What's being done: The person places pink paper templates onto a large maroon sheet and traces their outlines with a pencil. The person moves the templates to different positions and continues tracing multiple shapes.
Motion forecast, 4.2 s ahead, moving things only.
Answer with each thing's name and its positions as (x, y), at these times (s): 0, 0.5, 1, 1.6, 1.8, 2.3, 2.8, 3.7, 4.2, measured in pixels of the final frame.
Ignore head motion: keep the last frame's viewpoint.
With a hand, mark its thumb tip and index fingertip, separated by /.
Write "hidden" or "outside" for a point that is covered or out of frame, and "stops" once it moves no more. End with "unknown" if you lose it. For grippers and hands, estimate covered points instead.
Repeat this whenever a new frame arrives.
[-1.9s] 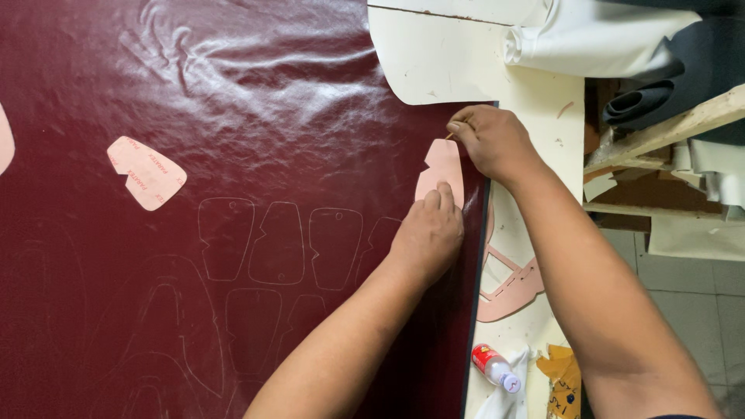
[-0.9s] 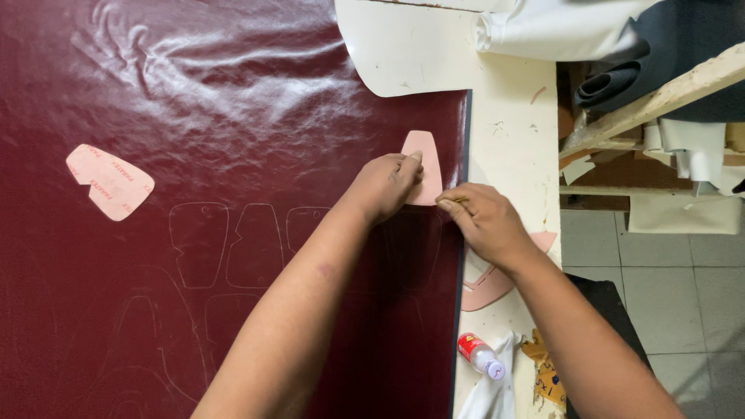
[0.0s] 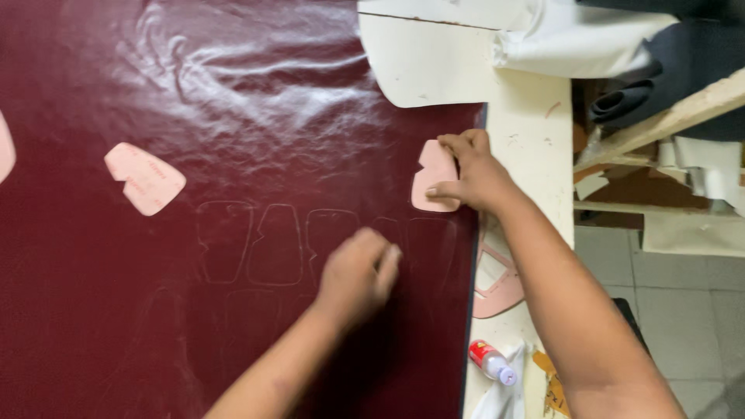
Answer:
small pink notched paper template: (435, 176) (438, 178) (430, 168) (383, 176) stops
thin tracing pencil: (457, 152) (467, 134) (480, 126) hidden hidden hidden hidden hidden hidden
left hand: (395, 253)/(386, 256) (341, 346)/(339, 330) (328, 316)/(313, 283) (328, 310)/(313, 282) (337, 264)/(329, 245) (375, 201)/(364, 166) stops
right hand: (429, 196)/(443, 137) (445, 160)/(464, 145) (453, 135)/(464, 137) (407, 191)/(406, 172) (406, 189)/(404, 162) (403, 190)/(406, 168) (420, 169)/(411, 146) (423, 172)/(409, 148) (416, 176)/(408, 148)

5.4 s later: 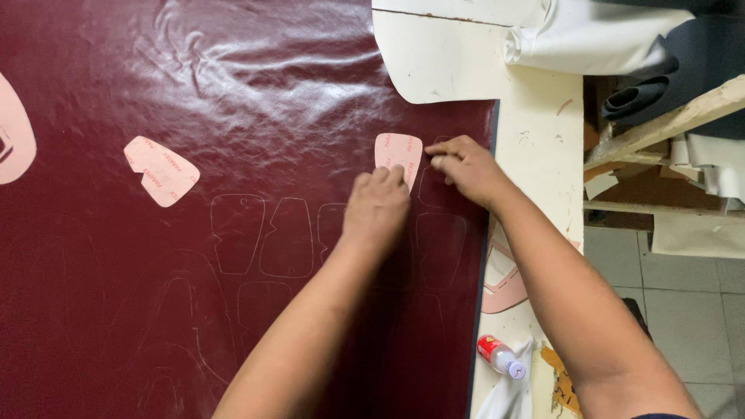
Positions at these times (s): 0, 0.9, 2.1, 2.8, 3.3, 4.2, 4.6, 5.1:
thin tracing pencil: hidden (377, 167) (389, 126) (419, 182) (415, 201) (397, 182) (427, 158) (430, 137)
left hand: (395, 200)/(400, 190) (425, 214)/(426, 194) (397, 196)/(400, 185) (397, 188)/(400, 185) (399, 162)/(395, 171) (394, 156)/(391, 156) (394, 196)/(392, 193) (402, 218)/(407, 203)
right hand: (438, 159)/(432, 151) (372, 166)/(379, 165) (386, 118)/(389, 118) (422, 179)/(424, 176) (413, 203)/(414, 203) (400, 179)/(402, 182) (429, 148)/(432, 157) (407, 171)/(423, 139)

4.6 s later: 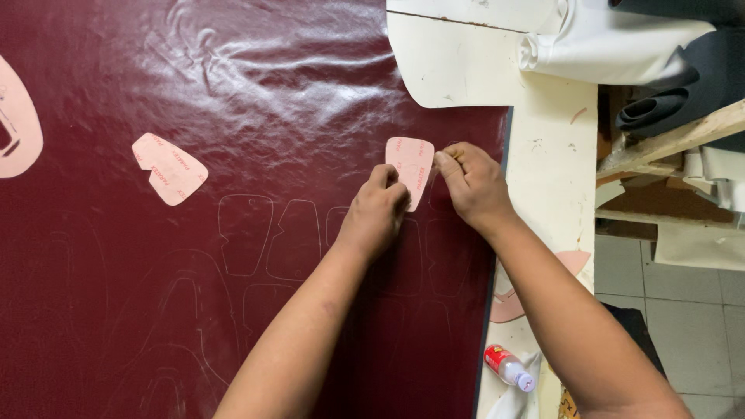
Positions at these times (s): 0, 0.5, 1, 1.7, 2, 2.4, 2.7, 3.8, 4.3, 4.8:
small pink notched paper template: (410, 170) (407, 174) (414, 162) (431, 149) (465, 160) (332, 180) (333, 181) (342, 176) stops
thin tracing pencil: (440, 163) (442, 142) (467, 135) (491, 126) (527, 134) hidden hidden hidden hidden hidden
left hand: (405, 201)/(402, 197) (412, 223)/(418, 209) (333, 313)/(317, 285) (353, 319)/(338, 278) (353, 319)/(339, 278) (353, 319)/(338, 278) (330, 253)/(320, 235) (334, 198)/(326, 178) stops
right hand: (442, 153)/(445, 162) (418, 175)/(435, 144) (446, 137)/(451, 141) (474, 130)/(477, 132) (502, 130)/(502, 127) (367, 198)/(370, 191) (379, 194)/(378, 173) (396, 188)/(386, 167) (389, 196)/(380, 175) (389, 195)/(379, 174)

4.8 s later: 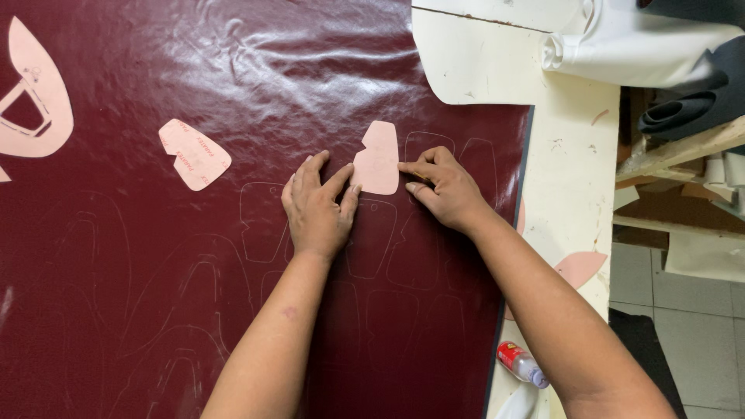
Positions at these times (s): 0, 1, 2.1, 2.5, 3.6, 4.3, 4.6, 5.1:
small pink notched paper template: (377, 158) (330, 160) stops
thin tracing pencil: hidden (359, 162) (364, 132) (376, 115) (404, 143) (390, 190) (365, 182) (369, 174)
left hand: (358, 187)/(350, 167) (399, 204)/(393, 182) (392, 194)/(376, 166) (390, 198)/(382, 187) (385, 180)/(378, 183) (365, 144)/(373, 163) (360, 138)/(375, 162) (406, 204)/(374, 163)
right hand: (410, 188)/(401, 166) (354, 157)/(358, 157) (357, 124)/(365, 123) (369, 105)/(376, 105) (403, 137)/(407, 138) (387, 192)/(390, 189) (369, 190)/(364, 184) (369, 168)/(373, 166)

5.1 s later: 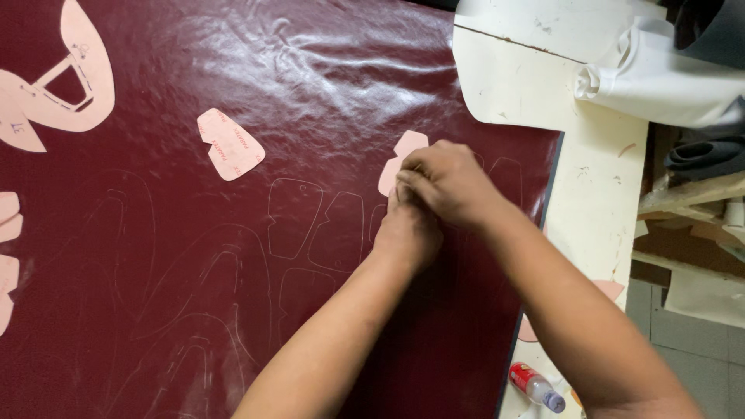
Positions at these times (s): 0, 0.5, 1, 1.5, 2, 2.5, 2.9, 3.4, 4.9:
small pink notched paper template: (400, 162) (400, 162) (400, 162) (389, 169) (328, 129) (333, 139) (341, 143) stops
thin tracing pencil: (403, 180) (388, 191) (407, 134) (426, 131) hidden hidden hidden hidden hidden
left hand: (431, 215)/(404, 171) (430, 230)/(423, 220) (428, 222)/(409, 176) (355, 194)/(346, 162) (336, 189)/(325, 152) (345, 185)/(333, 159) stops
right hand: (404, 175)/(406, 173) (381, 188)/(386, 188) (405, 132)/(402, 132) (404, 168)/(427, 137) (354, 189)/(366, 172) (393, 145)/(388, 126) (394, 148)/(392, 126) stops

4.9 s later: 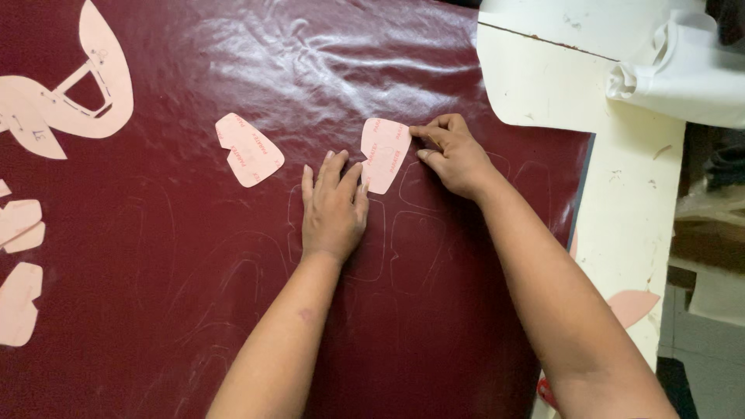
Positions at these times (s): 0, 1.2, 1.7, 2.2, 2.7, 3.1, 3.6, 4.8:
small pink notched paper template: (384, 154) (342, 161) stops
thin tracing pencil: hidden (392, 124) (361, 177) (363, 152) (361, 136) (364, 114) (377, 110) (396, 183)
left hand: (365, 186)/(359, 164) (405, 191)/(389, 166) (417, 208)/(414, 190) (410, 192)/(392, 167) (409, 187)/(382, 167) (395, 186)/(391, 153) (386, 181)/(392, 169) (386, 181)/(386, 169)
right hand: (419, 154)/(413, 131) (394, 124)/(399, 124) (352, 170)/(359, 164) (354, 143)/(359, 142) (353, 134)/(360, 131) (355, 107)/(365, 104) (375, 103)/(380, 98) (393, 188)/(394, 184)

